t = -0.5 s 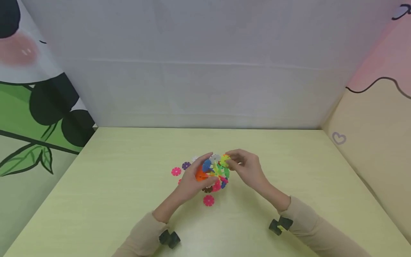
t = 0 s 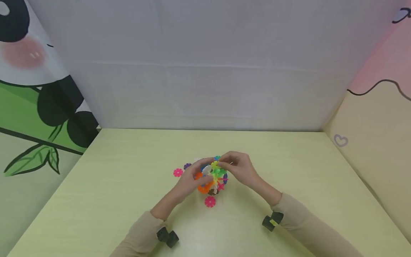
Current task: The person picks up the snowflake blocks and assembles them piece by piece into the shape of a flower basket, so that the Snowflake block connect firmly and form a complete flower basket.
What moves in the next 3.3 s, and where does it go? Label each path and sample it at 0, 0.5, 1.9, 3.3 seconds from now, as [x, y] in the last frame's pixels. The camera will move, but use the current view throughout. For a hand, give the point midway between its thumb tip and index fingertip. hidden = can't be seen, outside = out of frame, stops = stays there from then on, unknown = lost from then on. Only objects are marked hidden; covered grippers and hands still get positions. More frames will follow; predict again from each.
blue snowflake block: [204, 170] [198, 177] [200, 177] [194, 170]
white snowflake block: [207, 169] [201, 170] [202, 168] [196, 162]
yellow snowflake block: [216, 166] [210, 165] [211, 163] [206, 158]
orange snowflake block: hidden hidden [227, 161] [217, 161]
left hand: [207, 167] [202, 170] [203, 166] [198, 162]
right hand: [212, 163] [215, 156] [222, 160] [224, 161]

